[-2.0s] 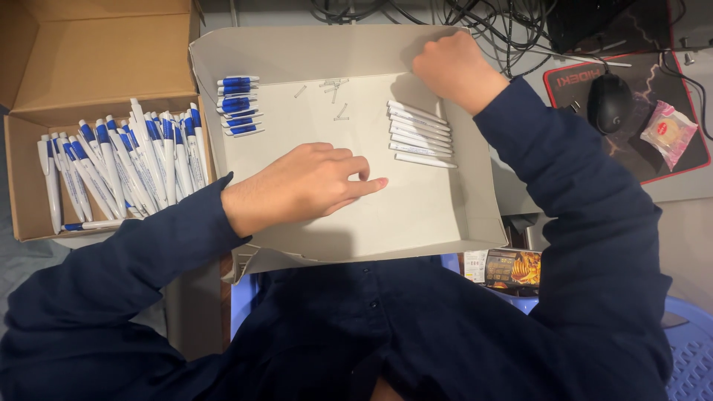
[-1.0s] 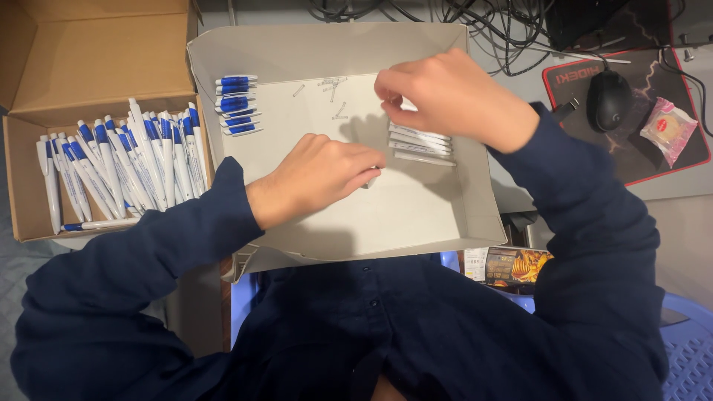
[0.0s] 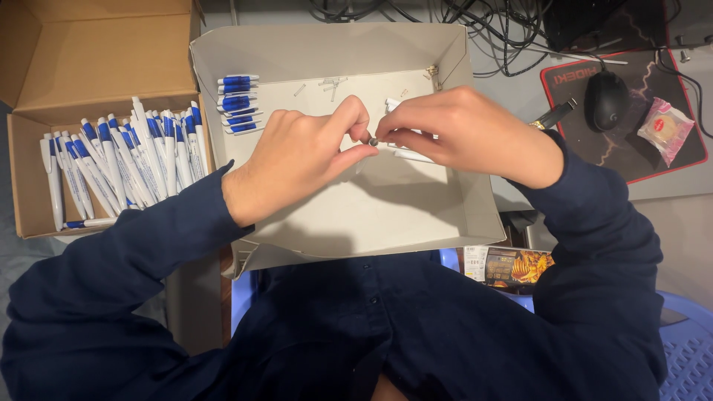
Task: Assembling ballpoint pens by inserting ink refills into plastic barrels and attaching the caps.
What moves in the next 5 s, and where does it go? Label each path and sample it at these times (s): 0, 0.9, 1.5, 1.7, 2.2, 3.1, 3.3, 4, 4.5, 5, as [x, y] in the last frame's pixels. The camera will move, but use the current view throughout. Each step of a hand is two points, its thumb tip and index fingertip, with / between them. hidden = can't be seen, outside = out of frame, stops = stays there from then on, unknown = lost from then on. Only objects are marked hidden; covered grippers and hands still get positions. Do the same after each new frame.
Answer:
white pen barrel: [371, 143] [371, 143] [372, 143] hidden hidden [369, 139] [371, 140] [371, 138] [379, 129] [377, 136]
left hand: [373, 148]/[352, 130] [376, 148]/[351, 132] [377, 150]/[351, 133] [377, 150]/[349, 135] [370, 148]/[351, 133] [364, 135]/[355, 117] [360, 131]/[348, 117] [360, 139]/[351, 116] [340, 122]/[332, 115] [354, 127]/[351, 103]
right hand: [391, 138]/[386, 136] [386, 135]/[384, 135] [381, 137]/[375, 137] [379, 139]/[373, 139] [380, 139]/[373, 140] [376, 146]/[355, 126] [369, 155]/[352, 127] [370, 150]/[357, 118] [378, 140]/[360, 117] [376, 145]/[357, 122]

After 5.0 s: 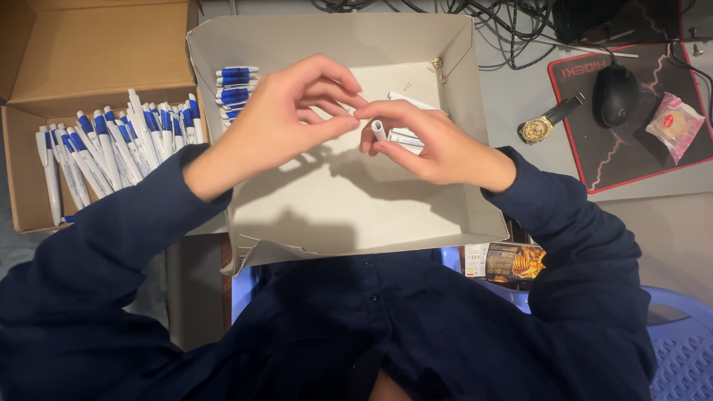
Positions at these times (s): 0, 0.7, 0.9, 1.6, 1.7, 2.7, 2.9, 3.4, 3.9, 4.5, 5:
white pen barrel: [379, 131] [384, 129] [384, 128] [385, 133] [385, 133] [412, 172] [412, 180] [413, 190] [411, 190] [411, 191] [405, 188]
small gold metal ring: hidden [362, 109] [364, 110] [371, 123] [369, 124] [401, 158] [399, 166] [397, 175] [389, 185] [388, 188] [383, 187]
blue and white pen cap with clip: hidden hidden hidden hidden hidden hidden hidden hidden [308, 226] [325, 214] [349, 189]
left hand: [355, 122]/[352, 97] [361, 111]/[341, 89] [360, 113]/[339, 92] [377, 130]/[364, 112] [376, 139]/[366, 114] [227, 86]/[241, 91] [216, 86]/[233, 101] [251, 107]/[251, 104] [308, 232]/[308, 222] [330, 226]/[325, 215] [343, 186]/[349, 187]
right hand: [378, 141]/[358, 117] [380, 140]/[373, 103] [381, 140]/[373, 102] [382, 144]/[374, 121] [383, 143]/[376, 123] [405, 175]/[400, 171] [403, 182]/[401, 181] [403, 191]/[396, 185] [404, 195]/[395, 193] [405, 188]/[400, 201] [402, 184]/[389, 193]

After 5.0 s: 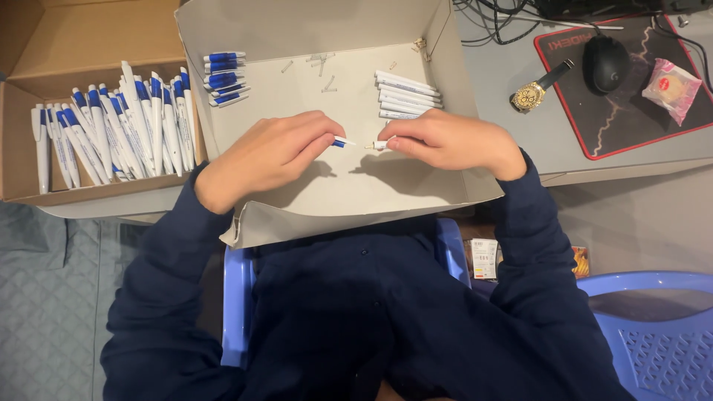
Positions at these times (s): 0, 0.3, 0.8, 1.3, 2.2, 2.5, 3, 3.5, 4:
white pen barrel: [397, 145] [393, 132] [391, 135] [393, 142] [393, 149] [393, 147] [377, 142] stops
small gold metal ring: [373, 145] [369, 132] [366, 132] hidden hidden hidden hidden hidden hidden
blue and white pen cap with clip: [338, 141] [340, 134] [342, 134] [350, 143] [344, 154] [339, 150] [316, 148] stops
left hand: [330, 135]/[338, 142] [326, 134]/[345, 133] [329, 139]/[345, 132] [341, 148]/[355, 144] [349, 160]/[363, 150] [342, 153]/[352, 151] [311, 153]/[326, 147] [320, 151]/[332, 144] [321, 152]/[332, 145]
right hand: [393, 140]/[380, 152] [392, 131]/[384, 142] [390, 135]/[381, 143] [385, 145]/[373, 148] [380, 157]/[368, 156] [382, 159]/[364, 144] [398, 143]/[387, 147] [400, 142]/[394, 151] [402, 142]/[395, 152]

